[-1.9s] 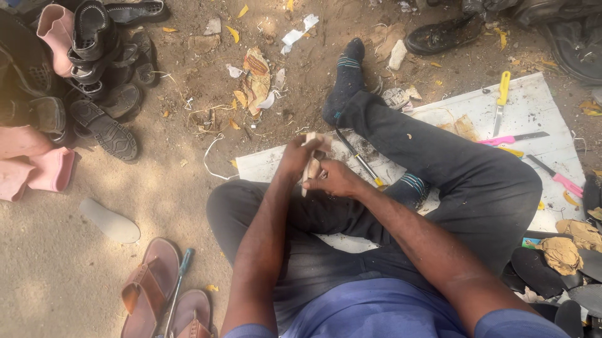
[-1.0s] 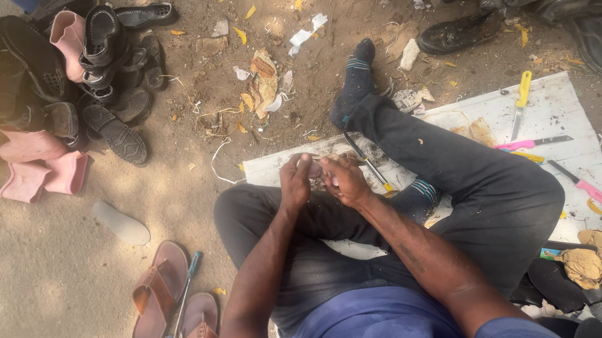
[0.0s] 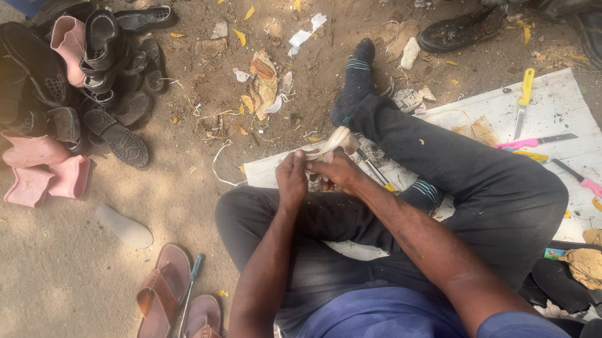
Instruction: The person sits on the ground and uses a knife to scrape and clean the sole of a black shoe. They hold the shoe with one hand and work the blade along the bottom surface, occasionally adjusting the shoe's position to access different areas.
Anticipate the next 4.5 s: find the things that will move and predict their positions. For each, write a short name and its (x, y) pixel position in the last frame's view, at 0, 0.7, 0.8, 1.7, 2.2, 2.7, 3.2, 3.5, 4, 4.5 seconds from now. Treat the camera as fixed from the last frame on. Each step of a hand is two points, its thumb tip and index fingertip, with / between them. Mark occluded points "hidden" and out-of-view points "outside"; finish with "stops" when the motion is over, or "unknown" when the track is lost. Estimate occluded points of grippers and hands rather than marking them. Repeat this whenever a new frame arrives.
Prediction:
cream shoe sole with grid pattern: (318, 155) (300, 149) (306, 151) (336, 152) (284, 151) (292, 142) hidden hidden hidden (21, 104)
cream shoe upper: (339, 142) (346, 206) (355, 208) (383, 197) (393, 195) hidden hidden hidden hidden hidden
small black leather shoe: (458, 31) (458, 31) (458, 31) (458, 31) (458, 31) (458, 31) (458, 31) (465, 1) (341, 96) (299, 160)
left hand: (298, 150)/(310, 157) (275, 120)/(277, 138) (277, 121)/(279, 139) (327, 147)/(322, 139) (244, 136)/(260, 132) (257, 129)/(269, 130) (245, 114)/(248, 115) (283, 108)/(275, 104) (274, 120)/(282, 122) (284, 155)/(281, 141)
right hand: (308, 164)/(312, 173) (352, 221)/(355, 223) (359, 223)/(370, 225) (339, 157)/(346, 158) (396, 164)/(394, 154) (559, 186)/(562, 178) (398, 83)/(400, 76) (468, 24)/(470, 22) (364, 125)/(362, 118) (374, 176)/(377, 168)

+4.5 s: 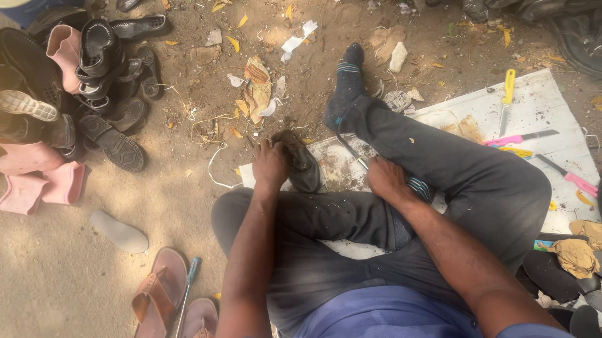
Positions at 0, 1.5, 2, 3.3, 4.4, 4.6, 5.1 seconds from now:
small black leather shoe: (297, 160) (303, 131) (305, 137) (304, 131) (307, 137) (307, 133) (324, 136)
yellow-handled knife: (360, 161) (341, 163) (335, 162) (308, 153) (316, 163) (310, 152) (331, 171)
left hand: (282, 155)/(279, 143) (297, 143)/(292, 144) (300, 160)/(301, 155) (299, 149)/(297, 144) (297, 147)/(291, 145) (301, 151)/(294, 147) (320, 158)/(313, 157)
right hand: (370, 175)/(372, 167) (345, 178)/(346, 165) (340, 176)/(341, 170) (315, 165)/(318, 152) (319, 167)/(323, 168) (314, 158)/(318, 161) (333, 181)/(335, 187)

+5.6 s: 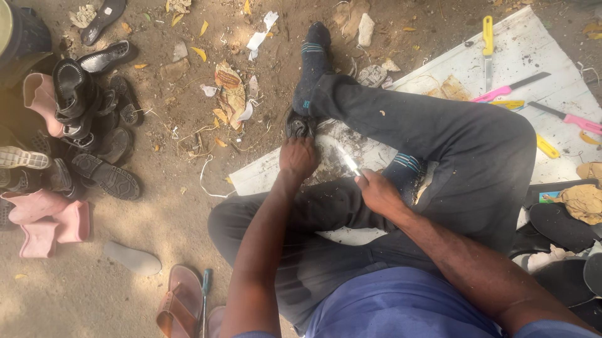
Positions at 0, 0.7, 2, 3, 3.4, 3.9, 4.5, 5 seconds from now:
small black leather shoe: (300, 128) (309, 134) (319, 133) (322, 130) (328, 131) (296, 134) (286, 127) (285, 127)
yellow-handled knife: (351, 164) (328, 157) (336, 159) (329, 160) (350, 175) (343, 147) (325, 130) (324, 139)
left hand: (314, 146)/(308, 149) (310, 142)/(312, 147) (316, 138)/(316, 139) (309, 131)/(310, 130) (334, 147)/(335, 137) (324, 137)/(322, 135) (312, 122)/(313, 117) (308, 120)/(307, 110)
right hand: (355, 177)/(358, 180) (332, 164)/(337, 168) (337, 172)/(343, 170) (325, 171)/(325, 177) (354, 186)/(356, 195) (348, 152)/(353, 155) (331, 141)/(336, 145) (328, 151)/(331, 151)

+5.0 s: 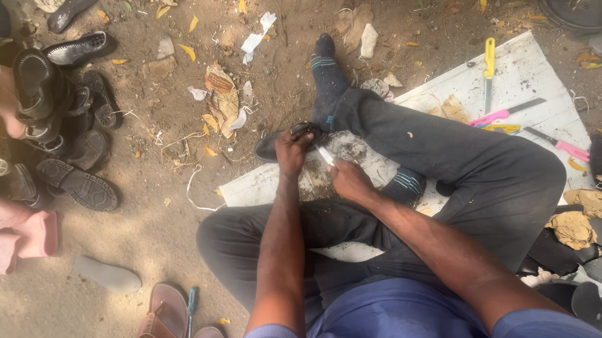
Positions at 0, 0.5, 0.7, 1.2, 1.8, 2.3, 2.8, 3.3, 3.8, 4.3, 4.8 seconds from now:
small black leather shoe: (287, 142) (288, 146) (284, 141) (283, 142) (288, 140) (310, 141) (304, 146) (298, 144) (289, 144) (300, 131) (305, 138)
yellow-handled knife: (326, 156) (320, 173) (323, 174) (319, 169) (312, 175) (340, 172) (325, 165) (320, 184) (311, 187) (336, 173) (339, 190)
left hand: (311, 135)/(310, 126) (305, 135)/(304, 128) (304, 135)/(303, 128) (304, 137)/(302, 130) (297, 133)/(295, 126) (314, 145)/(308, 143) (307, 151)/(306, 149) (299, 148)/(299, 146) (296, 147)/(299, 143) (325, 147)/(300, 147) (326, 146)/(303, 151)
right hand: (331, 168)/(333, 168) (317, 181)/(322, 184) (323, 187)/(327, 183) (314, 172)/(318, 174) (308, 183)/(313, 176) (340, 180)/(344, 177) (325, 173)/(329, 167) (320, 194)/(325, 197) (311, 199)/(316, 204) (332, 177)/(335, 181) (337, 196)/(340, 196)

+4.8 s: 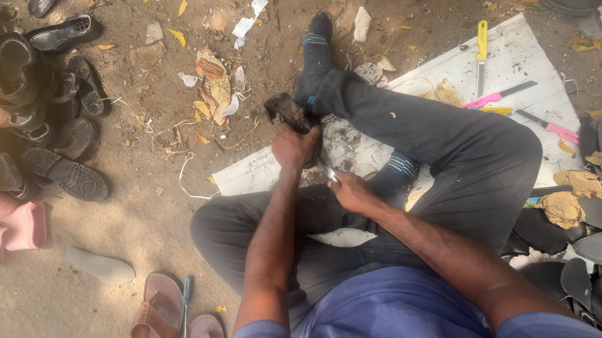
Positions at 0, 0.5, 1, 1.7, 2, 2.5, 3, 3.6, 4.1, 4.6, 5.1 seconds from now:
small black leather shoe: (294, 120) (298, 125) (298, 127) (295, 143) (300, 145) (300, 145) (304, 147) (301, 152) (300, 167) (303, 200) (293, 138)
black shoe sole: hidden (321, 137) (317, 136) (318, 124) stops
yellow-handled knife: (330, 172) (333, 172) (326, 163) (336, 157) (310, 123) (308, 120) (314, 129) (308, 131) (312, 147) (327, 165) (329, 164)
left hand: (316, 127)/(292, 133) (305, 118)/(296, 131) (300, 120)/(303, 132) (282, 139)/(270, 134) (294, 135)/(283, 119) (300, 127)/(292, 133) (300, 128)/(294, 134) (297, 136)/(291, 145) (298, 158)/(292, 166) (296, 190)/(291, 198) (285, 127)/(277, 128)
right hand: (328, 178)/(331, 179) (328, 185)/(329, 184) (319, 170)/(322, 175) (338, 175)/(341, 160) (324, 137)/(320, 122) (319, 135)/(319, 121) (326, 142)/(323, 129) (321, 145)/(318, 133) (328, 158)/(323, 146) (344, 175)/(340, 161) (338, 172)/(337, 167)

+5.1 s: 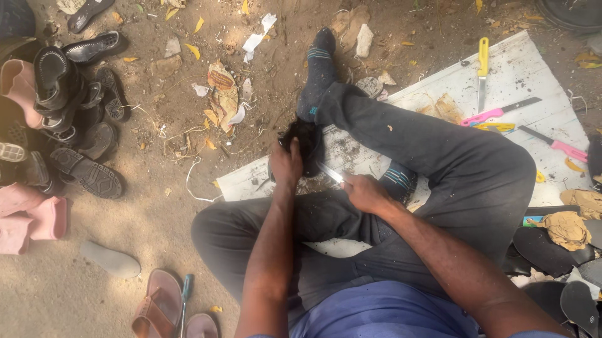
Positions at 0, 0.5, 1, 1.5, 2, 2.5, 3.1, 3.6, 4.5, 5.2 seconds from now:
small black leather shoe: (301, 146) (300, 139) (305, 132) (301, 136) (291, 133) (213, 70) hidden hidden hidden hidden
black shoe sole: (316, 150) (316, 150) (316, 150) (316, 150) (316, 150) (316, 150) (311, 143) (216, 134) hidden outside
yellow-handled knife: (334, 175) (329, 173) (329, 162) (344, 174) (327, 164) (329, 166) (330, 161) (352, 152) outside (314, 165)
left hand: (293, 136)/(286, 137) (289, 137)/(284, 139) (301, 153)/(299, 142) (297, 152)/(297, 152) (285, 145)/(288, 142) (231, 88)/(231, 89) (301, 146)/(288, 146) (210, 150)/(210, 146) (272, 104)/(266, 100) (255, 144)/(246, 140)
right hand: (343, 183)/(343, 178) (338, 183)/(336, 175) (343, 173)/(336, 165) (353, 183)/(354, 174) (344, 182)/(342, 166) (343, 183)/(341, 166) (347, 181)/(342, 172) (359, 170)/(360, 155) outside (303, 183)/(310, 183)

